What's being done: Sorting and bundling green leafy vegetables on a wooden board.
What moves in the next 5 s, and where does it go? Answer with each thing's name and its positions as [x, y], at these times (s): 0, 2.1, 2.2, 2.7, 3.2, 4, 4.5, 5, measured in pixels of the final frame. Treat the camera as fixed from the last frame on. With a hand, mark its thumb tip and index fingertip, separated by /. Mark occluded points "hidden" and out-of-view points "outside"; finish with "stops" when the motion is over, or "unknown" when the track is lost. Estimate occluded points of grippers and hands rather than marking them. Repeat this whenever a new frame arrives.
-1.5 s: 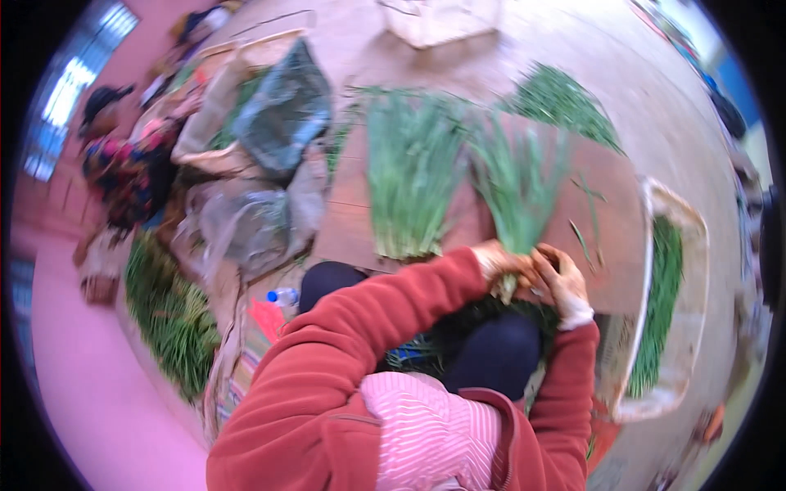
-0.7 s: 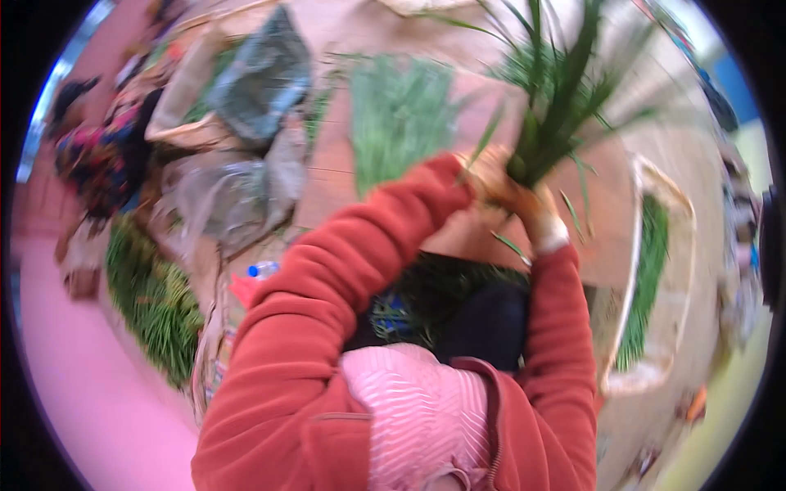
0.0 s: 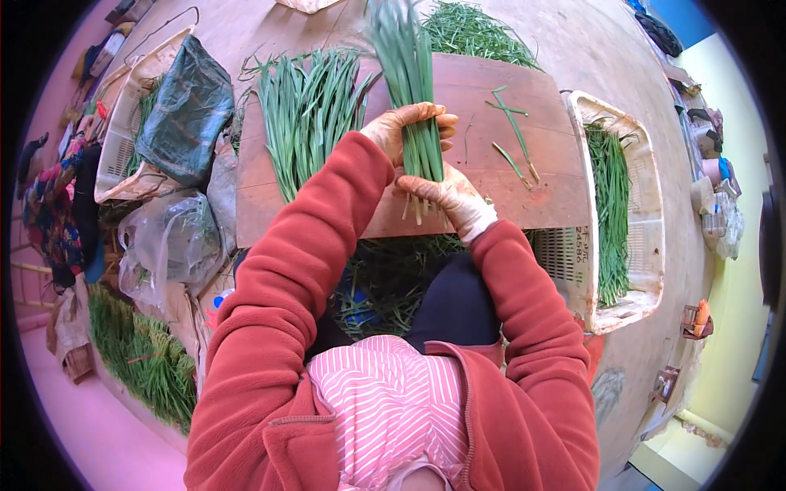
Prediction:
small bunch of garlic chives: [411, 98] [412, 78] [393, 83] [371, 125] [260, 108] [191, 198] [241, 139] [290, 112]
pile of sorted garlic chives: [307, 123] [307, 123] [307, 123] [307, 123] [307, 123] [307, 123] [307, 123] [323, 132]
left hand: [427, 108]/[440, 114] [424, 131]/[432, 131] [414, 125]/[424, 126] [404, 132]/[387, 128] [285, 136]/[297, 125] [233, 189]/[238, 189] [267, 163]/[257, 164] [298, 132]/[279, 133]
right hand: [407, 179]/[403, 169] [390, 172]/[395, 141] [381, 183]/[388, 152] [396, 202]/[401, 207] [335, 193]/[333, 192] [277, 246]/[276, 243] [392, 188]/[406, 186] [329, 152]/[355, 145]

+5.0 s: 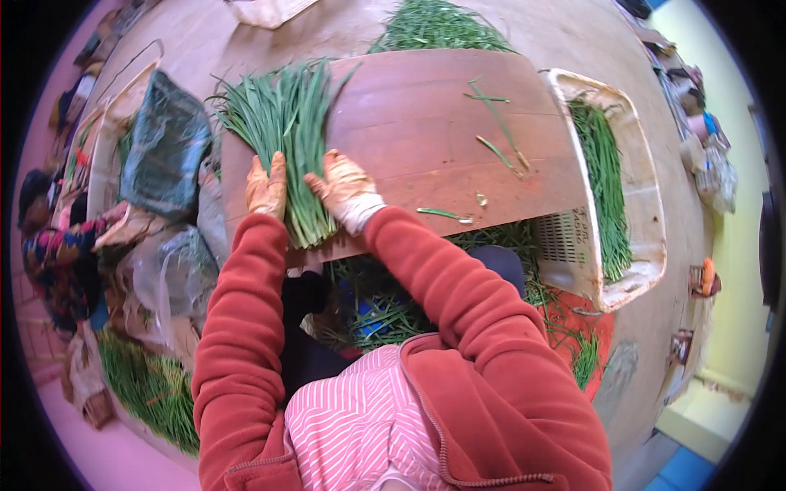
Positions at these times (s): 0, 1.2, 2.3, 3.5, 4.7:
pile of sorted garlic chives: [301, 150] [274, 149] stops
large bundle of garlic chives: [603, 190] [603, 190] [603, 190] [603, 190] [574, 163]
left hand: [275, 155]/[257, 157] [213, 151]/[193, 154] [279, 301]/[277, 290] [400, 313]/[386, 316] [551, 143]/[516, 139]
right hand: [310, 171]/[336, 159] [572, 303]/[591, 291] [537, 323]/[562, 310] [565, 269]/[566, 266] [596, 138]/[600, 152]

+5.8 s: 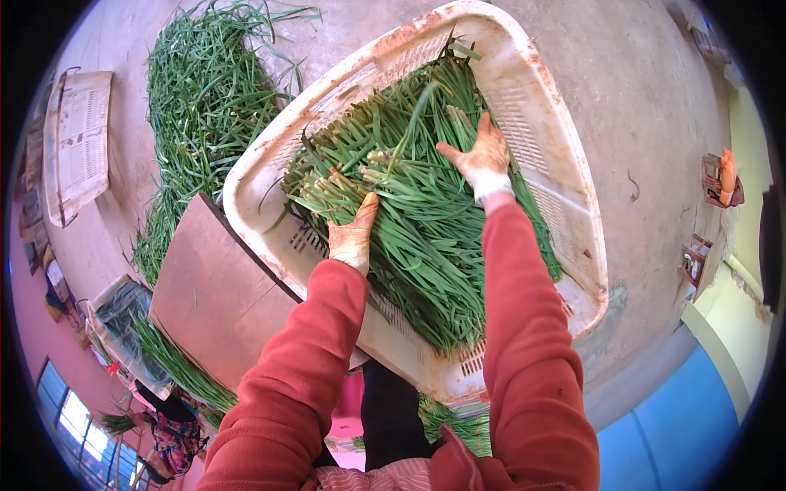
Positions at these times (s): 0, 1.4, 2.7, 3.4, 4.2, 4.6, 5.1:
large bundle of garlic chives: [420, 215] [401, 237] [464, 215] [532, 286] [358, 330] [301, 315] [287, 285]
left hand: [374, 201]/[355, 195] [409, 310]/[409, 273] [340, 193]/[299, 198] [371, 248]/[410, 230] [297, 362]/[320, 335] [241, 372]/[246, 353] [285, 379]/[275, 377]
right hand: [444, 148]/[493, 115] [384, 198]/[368, 203] [502, 181]/[483, 189] [522, 226]/[503, 227] [226, 326]/[264, 305] [241, 358]/[249, 331] [178, 353]/[177, 336]

